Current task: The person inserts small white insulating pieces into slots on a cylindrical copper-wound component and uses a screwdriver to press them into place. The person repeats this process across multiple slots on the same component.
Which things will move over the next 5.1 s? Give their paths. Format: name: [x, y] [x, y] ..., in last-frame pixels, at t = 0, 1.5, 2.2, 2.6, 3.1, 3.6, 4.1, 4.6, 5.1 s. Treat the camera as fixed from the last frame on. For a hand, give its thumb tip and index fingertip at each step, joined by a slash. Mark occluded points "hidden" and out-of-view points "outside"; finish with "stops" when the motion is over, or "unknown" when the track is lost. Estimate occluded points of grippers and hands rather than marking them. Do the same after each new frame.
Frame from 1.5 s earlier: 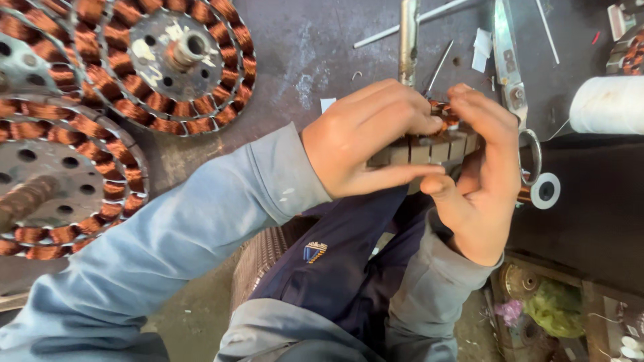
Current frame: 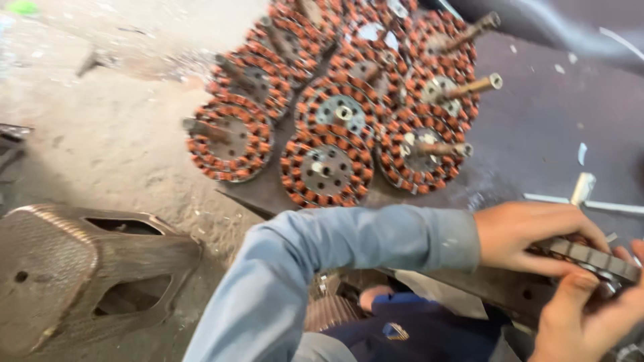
copper-wound stator with metal shaft: [586, 261] [506, 140] [516, 175] [516, 179] [509, 179] [511, 175] [513, 174] [515, 178] [515, 181]
black-handled screwdriver: hidden [590, 191] outside [628, 266] [605, 236] outside [643, 249] [642, 256] [635, 250]
left hand: [577, 276]/[602, 248] [501, 155]/[498, 124] [505, 198]/[525, 159] [505, 206]/[527, 168] [506, 210]/[519, 172] [506, 201]/[514, 164] [507, 201]/[518, 163] [507, 205]/[515, 167] [507, 208]/[514, 172]
right hand: [579, 272]/outside [610, 198]/[612, 201] outside outside outside outside outside outside outside

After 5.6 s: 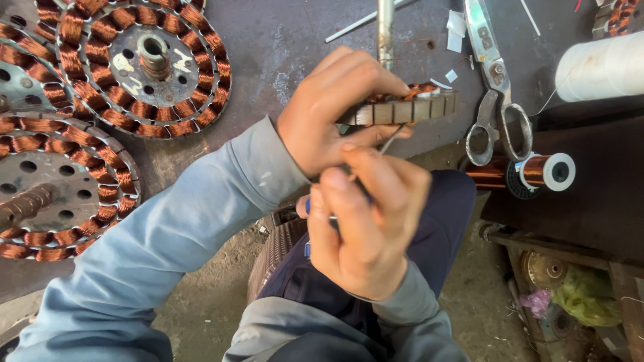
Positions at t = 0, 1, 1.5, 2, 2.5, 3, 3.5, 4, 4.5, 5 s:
copper-wound stator with metal shaft: [401, 108] [390, 66] [390, 63] [387, 65] [382, 69] [372, 75] [363, 75] [359, 85] [377, 88] [400, 109]
black-handled screwdriver: [360, 179] [403, 69] stops
small white insulating piece: hidden [341, 128] [341, 133] hidden hidden hidden hidden hidden hidden [443, 138]
left hand: [401, 137]/[398, 95] [394, 89]/[372, 46] [394, 88]/[369, 45] [387, 90]/[368, 45] [381, 83]/[366, 37] [369, 91]/[350, 46] [360, 94]/[334, 47] [357, 104]/[331, 56] [381, 113]/[358, 66] [403, 143]/[397, 93]
right hand: [321, 180]/[338, 170] [433, 88]/[482, 49] [339, 154]/[345, 126] [344, 191]/[356, 165] [367, 196]/[368, 186] outside outside outside outside [442, 140]/[459, 142]

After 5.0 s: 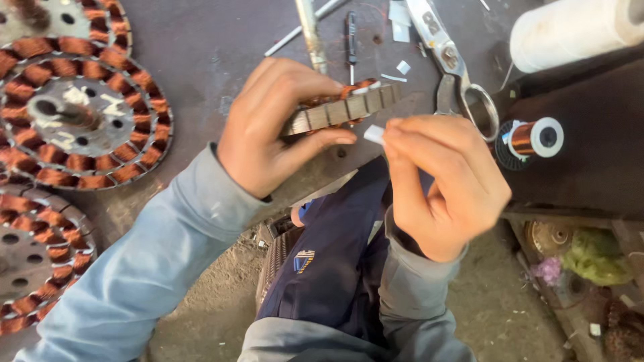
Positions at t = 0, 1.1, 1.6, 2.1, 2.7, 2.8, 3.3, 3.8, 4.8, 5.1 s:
copper-wound stator with metal shaft: [340, 108] [331, 106] [329, 105] [330, 101] [327, 98] [332, 102] [324, 111] [347, 136] [334, 86] [333, 82]
small white insulating piece: [375, 135] [348, 123] [332, 123] [319, 123] [323, 119] [333, 121] [325, 131] [328, 118] [334, 94] [337, 88]
left hand: [353, 142]/[332, 92] [335, 131]/[326, 95] [334, 129]/[333, 87] [333, 128]/[329, 86] [324, 126]/[325, 82] [327, 131]/[330, 84] [341, 142]/[318, 89] [339, 172]/[341, 125] [330, 105]/[301, 59] [326, 103]/[301, 56]
right hand: [388, 133]/[401, 133] [372, 116]/[371, 119] [359, 121]/[355, 132] [351, 115]/[350, 131] [356, 130]/[337, 122] [359, 129]/[342, 122] [363, 131]/[379, 108] [343, 180]/[392, 113] [366, 120]/[400, 60] [377, 95]/[388, 87]

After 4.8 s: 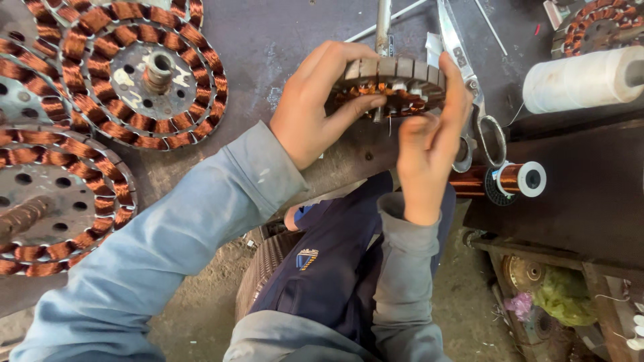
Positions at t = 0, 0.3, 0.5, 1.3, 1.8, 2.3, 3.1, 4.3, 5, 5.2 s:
copper-wound stator with metal shaft: [389, 85] [389, 82] [385, 82] [377, 92] [388, 114] [391, 127] [380, 134] [377, 126] [386, 125] [386, 125]
black-handled screwdriver: [390, 88] [390, 88] [396, 116] [484, 82] [581, 146] [511, 175] [427, 180] [491, 188] [497, 160] [496, 160]
left hand: [381, 101]/[370, 58] [376, 100]/[370, 55] [375, 97]/[376, 57] [381, 103]/[368, 64] [394, 138]/[394, 98] [382, 152]/[398, 111] [377, 160]/[388, 122] [384, 154]/[381, 115] stops
right hand: [416, 115]/[443, 76] [409, 107]/[418, 102] [400, 115]/[411, 110] [450, 116]/[451, 119] [492, 134]/[535, 111] [445, 146]/[496, 142] [387, 153]/[412, 165] [545, 196]/[501, 181] [538, 169]/[553, 159] [530, 171]/[567, 161]

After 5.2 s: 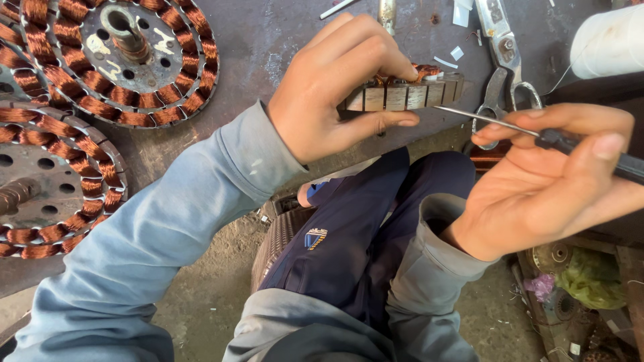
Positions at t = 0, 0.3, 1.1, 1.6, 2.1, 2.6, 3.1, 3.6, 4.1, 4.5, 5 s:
copper-wound stator with metal shaft: [404, 93] [405, 100] [394, 71] [379, 40] [385, 34] [379, 39] [385, 44] [389, 63] [392, 71] [390, 73] [391, 78]
black-handled screwdriver: [553, 141] [500, 152] [553, 100] [422, 73] [409, 73] stops
small white insulating piece: [308, 101] [308, 101] [308, 101] [308, 101] [334, 133] [382, 113] [444, 87] [428, 89] [425, 92] [418, 98] [418, 97]
left hand: [403, 125]/[399, 79] [407, 130]/[403, 86] [402, 106]/[388, 51] [383, 65]/[354, 4] [390, 58]/[360, 2] [368, 51]/[363, 15] [377, 68]/[372, 25] [378, 88]/[386, 44] [379, 97]/[391, 59] [381, 99]/[390, 64] [378, 105]/[394, 63]
right hand: [598, 153]/outside [491, 150]/[571, 129] [572, 116]/[609, 119] [419, 86]/[431, 76] [336, 184]/[317, 136] [358, 172]/[349, 166] [447, 95]/[474, 90] [437, 96]/[449, 101] [430, 99]/[445, 105] [419, 100]/[436, 107] [421, 98]/[434, 106]

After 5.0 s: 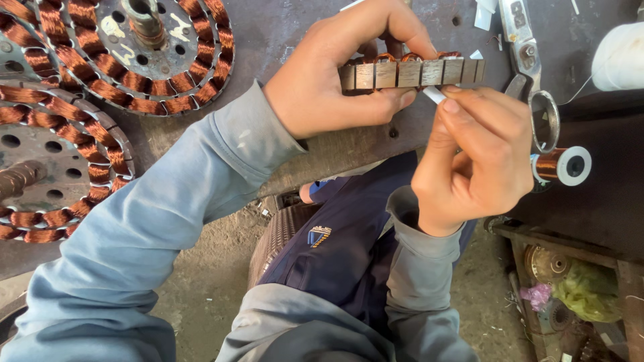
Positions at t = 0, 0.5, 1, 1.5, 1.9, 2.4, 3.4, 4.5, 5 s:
copper-wound stator with metal shaft: [411, 72] [404, 67] [389, 61] [383, 57] [399, 84] [407, 80] [407, 60] [410, 108] [412, 65]
black-handled screwdriver: [425, 71] [425, 71] [425, 71] [425, 71] hidden hidden [530, 179] [491, 185] [461, 179]
small white insulating piece: [434, 95] [423, 89] [406, 81] [414, 87] hidden hidden hidden hidden hidden
left hand: [394, 99]/[415, 57] [392, 93]/[407, 56] [385, 89]/[392, 55] [386, 87]/[392, 35] [389, 106]/[403, 67] [395, 106]/[417, 63] [402, 88]/[413, 40] [400, 129]/[423, 92] [402, 89]/[414, 40]
right hand: [440, 94]/[454, 103] [436, 102]/[428, 94] [431, 95]/[417, 97] [438, 97]/[440, 96] [500, 228]/[510, 232] [487, 112]/[489, 96] [588, 234]/[589, 206] [547, 238]/[577, 216] [479, 221]/[501, 209]

